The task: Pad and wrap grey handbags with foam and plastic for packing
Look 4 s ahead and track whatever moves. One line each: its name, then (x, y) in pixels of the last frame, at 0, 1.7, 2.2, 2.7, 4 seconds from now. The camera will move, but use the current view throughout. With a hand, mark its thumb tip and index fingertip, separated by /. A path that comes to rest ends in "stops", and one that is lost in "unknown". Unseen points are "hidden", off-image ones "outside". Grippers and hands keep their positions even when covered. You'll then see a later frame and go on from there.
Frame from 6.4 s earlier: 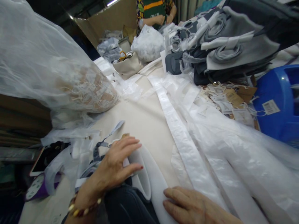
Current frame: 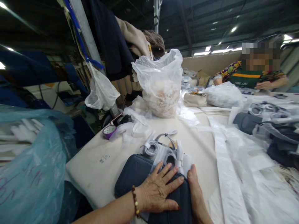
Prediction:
grey handbag with plastic band: (150, 182) hidden hidden (131, 156) (131, 156)
white foam strip: hidden outside outside outside (132, 156)
left hand: (178, 211)/(183, 179) outside outside outside (117, 143)/(119, 146)

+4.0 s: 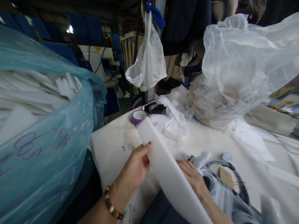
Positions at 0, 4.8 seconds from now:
grey handbag with plastic band: (196, 205) (176, 188)
left hand: (153, 145)/(152, 146) (154, 199)/(162, 213)

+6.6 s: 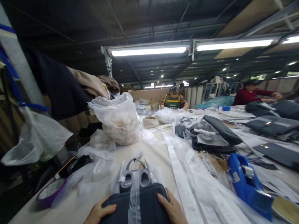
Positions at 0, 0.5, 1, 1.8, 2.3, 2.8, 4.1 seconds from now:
grey handbag with plastic band: (135, 202) (161, 142) (173, 114) (190, 121) (191, 124) (193, 120) (189, 116)

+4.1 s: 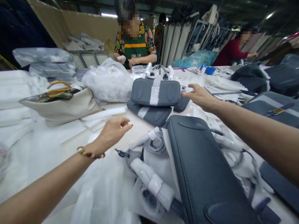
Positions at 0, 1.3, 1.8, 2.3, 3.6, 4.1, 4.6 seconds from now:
grey handbag with foam-wrapped handles: (201, 169) outside hidden hidden hidden hidden hidden
right hand: (182, 94)/(186, 87) outside/(221, 216) unknown

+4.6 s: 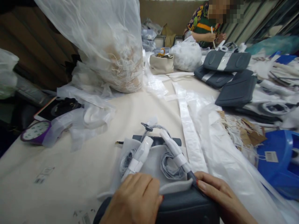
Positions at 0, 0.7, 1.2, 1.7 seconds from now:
grey handbag with foam-wrapped handles: (159, 196) (166, 214) outside outside
left hand: (162, 199)/(161, 199) (185, 200)/(177, 215) (179, 187)/(177, 193) (184, 187)/(179, 199)
right hand: (195, 181)/(191, 188) (197, 189)/(195, 195) (200, 190)/(197, 197) (203, 191)/(192, 186)

